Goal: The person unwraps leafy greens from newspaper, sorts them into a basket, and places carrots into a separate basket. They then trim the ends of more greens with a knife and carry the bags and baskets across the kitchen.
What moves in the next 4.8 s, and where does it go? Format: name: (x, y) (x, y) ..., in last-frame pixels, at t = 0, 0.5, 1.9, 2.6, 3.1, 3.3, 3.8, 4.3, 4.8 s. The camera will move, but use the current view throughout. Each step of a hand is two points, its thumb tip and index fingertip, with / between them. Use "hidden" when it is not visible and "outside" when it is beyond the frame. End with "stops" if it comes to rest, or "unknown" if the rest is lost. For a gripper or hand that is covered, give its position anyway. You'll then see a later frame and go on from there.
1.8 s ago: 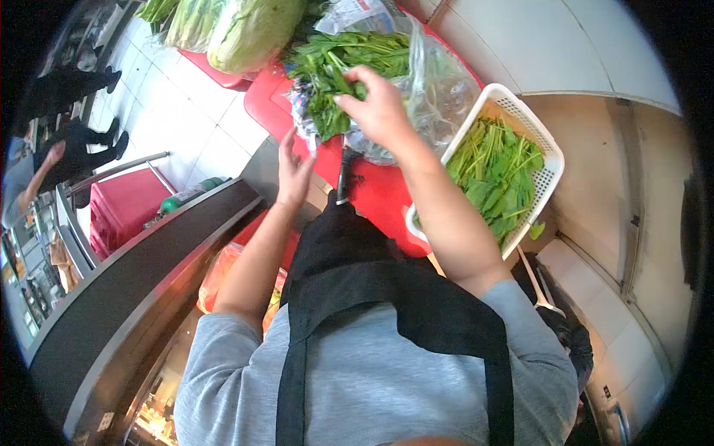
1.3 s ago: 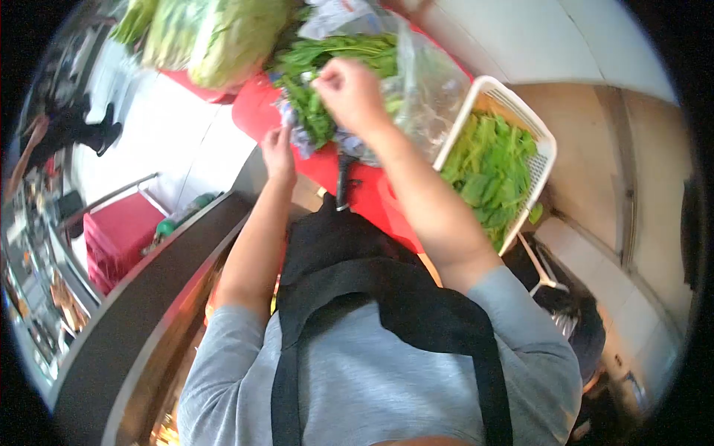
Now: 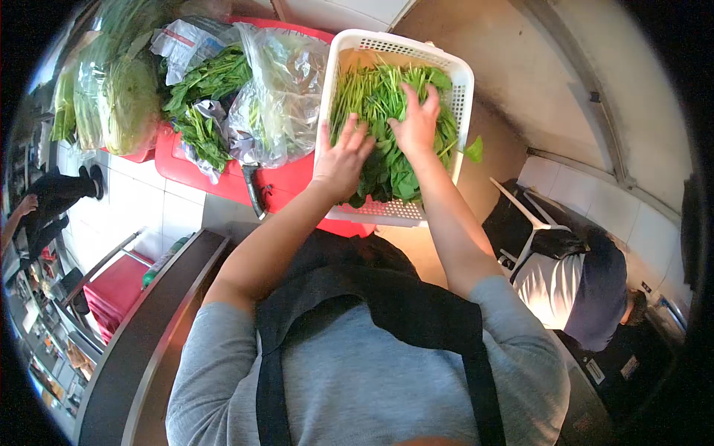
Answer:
loose pile of leafy greens: (393, 134) (392, 134) (378, 133) (378, 133) (378, 133) (378, 133) (384, 127) (393, 130) (387, 132)
left hand: (356, 164)/(371, 136) (347, 167)/(363, 142) (283, 214)/(285, 171) (218, 244)/(200, 212) (213, 215)/(206, 191) (227, 200)/(224, 177) (350, 161)/(363, 134) (374, 186)/(387, 159) (370, 170)/(376, 127)
right hand: (397, 118)/(406, 83) (373, 102)/(382, 94) (392, 57)/(400, 42) (187, 141)/(186, 120) (261, 133)/(257, 118) (430, 139)/(456, 134) (403, 165)/(400, 150) (438, 157)/(450, 154) (420, 117)/(436, 99)

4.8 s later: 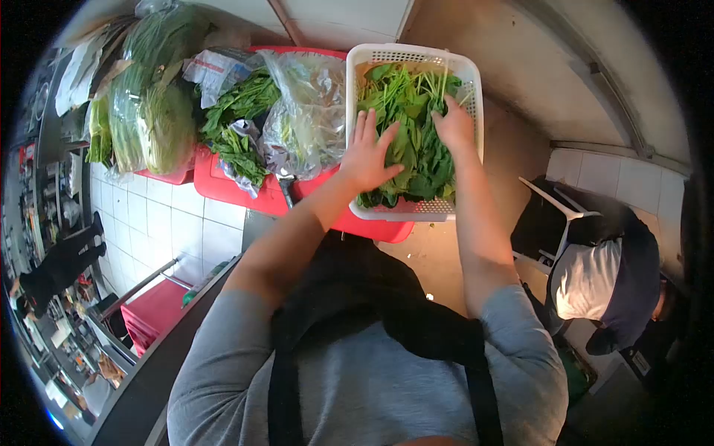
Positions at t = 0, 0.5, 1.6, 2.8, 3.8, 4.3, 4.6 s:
black-handled knife: (286, 187) hidden (294, 179) (327, 162) (304, 140) (311, 122) (324, 115)
large bunch of leafy greens: (241, 103) (241, 103) (241, 103) (269, 104) (268, 114) stops
large newspaper wrapper: (219, 71) (219, 71) (219, 71) (214, 84) (201, 82) (201, 79) (202, 76)
newspaper-wrapped stem ends: (240, 156) (240, 156) (259, 146) (307, 105) stops
left hand: (397, 166)/(397, 126) (325, 204)/(310, 171) (261, 154)/(236, 137) (247, 122)/(259, 69) (254, 76)/(276, 63) (284, 52)/(285, 48) (288, 49)/(286, 41)
right hand: (436, 114)/(448, 96) (422, 121)/(428, 100) (297, 213)/(305, 183) (317, 190)/(334, 171) (302, 194)/(318, 167) (308, 167)/(325, 143) (317, 153)/(332, 131)

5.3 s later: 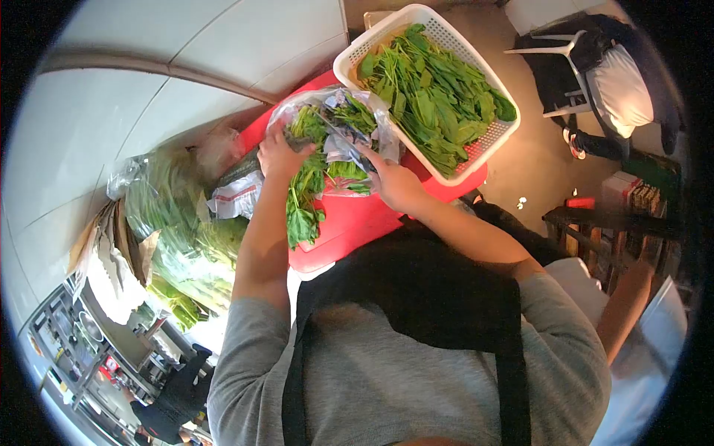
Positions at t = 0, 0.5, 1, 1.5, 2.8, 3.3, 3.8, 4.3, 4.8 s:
black-handled knife: (348, 143) (327, 149) (326, 146) (330, 148) (329, 151) (336, 168) (328, 166) (342, 169) (367, 179)
large bunch of leafy greens: (306, 173) (304, 167) (310, 169) (313, 169) (298, 167) (296, 183) stops
large newspaper wrapper: (236, 192) (255, 197) (265, 195) (272, 198) (253, 200) (259, 211) (257, 208) (257, 209) (248, 203)
left hand: (309, 147)/(279, 128) (320, 174)/(286, 142) (313, 168)/(285, 142) (302, 159)/(289, 143) (309, 171)/(285, 147) (316, 188)/(285, 155) (313, 184)/(283, 158) stops
right hand: (372, 178)/(365, 149) (363, 179)/(339, 150) (353, 176)/(332, 149) (361, 184)/(341, 156) (351, 169)/(330, 145) (363, 197)/(338, 170) (361, 189)/(336, 168) (377, 191)/(352, 174) (408, 203)/(378, 185)

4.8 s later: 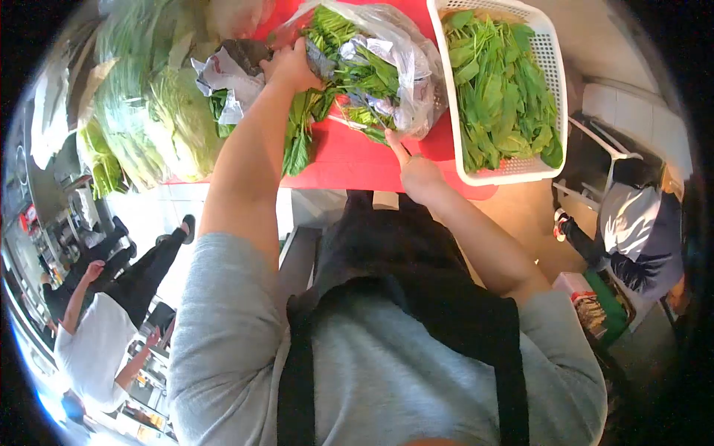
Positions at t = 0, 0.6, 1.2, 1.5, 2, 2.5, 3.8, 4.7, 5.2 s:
black-handled knife: (382, 120) (391, 119) (349, 71) (352, 82) (366, 99) (340, 67) (479, 136) stops
large bunch of leafy greens: (292, 84) (300, 87) (303, 102) (300, 105) (300, 104) (277, 112) (533, 109) (552, 119) (547, 117)
large newspaper wrapper: (234, 76) (222, 92) (239, 98) (240, 100) (232, 104) (214, 101) (553, 113) (560, 114) (554, 116)
left hand: (317, 87)/(299, 44) (309, 94)/(297, 50) (316, 113)/(315, 75) (314, 116)/(316, 77) (300, 117)/(290, 79) (285, 134)/(266, 100) (512, 95)/(476, 54) (526, 64)/(525, 55) (506, 29)/(492, 19)
right hand: (410, 171)/(392, 133) (419, 170)/(413, 132) (389, 122)/(372, 88) (402, 119)/(372, 97) (409, 137)/(381, 108) (334, 133)/(331, 90) (529, 114)/(550, 95) (511, 106)/(541, 78) (509, 116)/(539, 89)

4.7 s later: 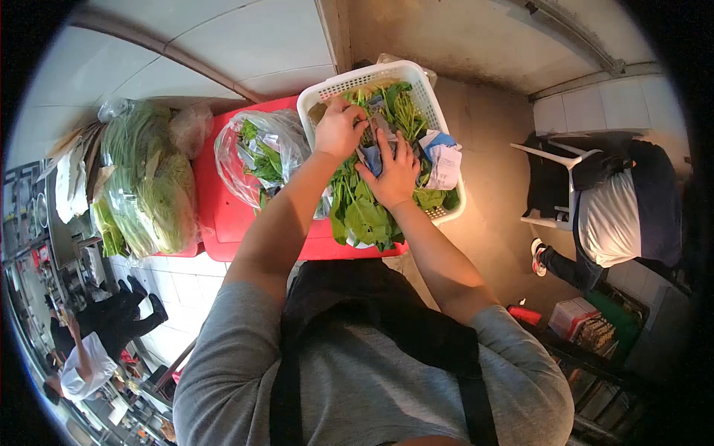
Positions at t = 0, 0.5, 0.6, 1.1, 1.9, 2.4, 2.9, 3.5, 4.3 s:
large bunch of leafy greens: (374, 167) (371, 167) (370, 167) (364, 164) (361, 180) (366, 176) (366, 174) (365, 170) (353, 169)
large newspaper wrapper: (415, 154) (414, 158) (413, 159) (409, 156) (412, 157) (426, 145) (433, 146) stops
left hand: (364, 125)/(361, 118) (349, 100)/(340, 96) (334, 87)/(329, 88) (222, 130)/(216, 132) (366, 151)/(357, 131) (355, 139)/(344, 122) (359, 145)/(351, 132) (350, 164)/(330, 136) (242, 173)/(255, 164)
right hand: (359, 168)/(380, 131) (363, 176)/(383, 141) (366, 178)/(387, 143) (372, 174)/(395, 141) (391, 151)/(400, 142) (412, 132)/(416, 130) (397, 131)/(400, 123) (406, 123)/(411, 123) (258, 200)/(250, 186)

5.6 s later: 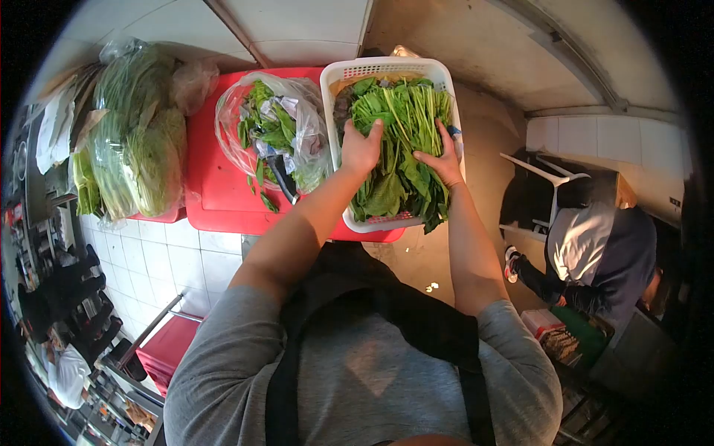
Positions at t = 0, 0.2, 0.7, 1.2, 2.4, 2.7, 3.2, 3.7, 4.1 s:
large bunch of leafy greens: (402, 145) (403, 143) (405, 143) (412, 144) (415, 151) (417, 151) (423, 138) stops
large newspaper wrapper: (455, 139) (455, 139) hidden hidden (370, 134) (380, 136) (421, 156) (439, 158) (404, 146)
left hand: (382, 123)/(365, 125) (403, 144)/(373, 121) (381, 113)/(358, 122) (416, 122)/(379, 119) (438, 140)/(392, 119) (447, 138)/(404, 121) (404, 160)/(385, 129) (425, 155)/(425, 143) (355, 113)/(364, 98)
right hand: (416, 154)/(439, 121) (418, 154)/(438, 121) (419, 154)/(443, 121) (430, 151)/(445, 122) (413, 145)/(394, 135) (438, 156)/(437, 148) (472, 166)/(478, 149) (460, 155)/(467, 131) (401, 162)/(407, 145)

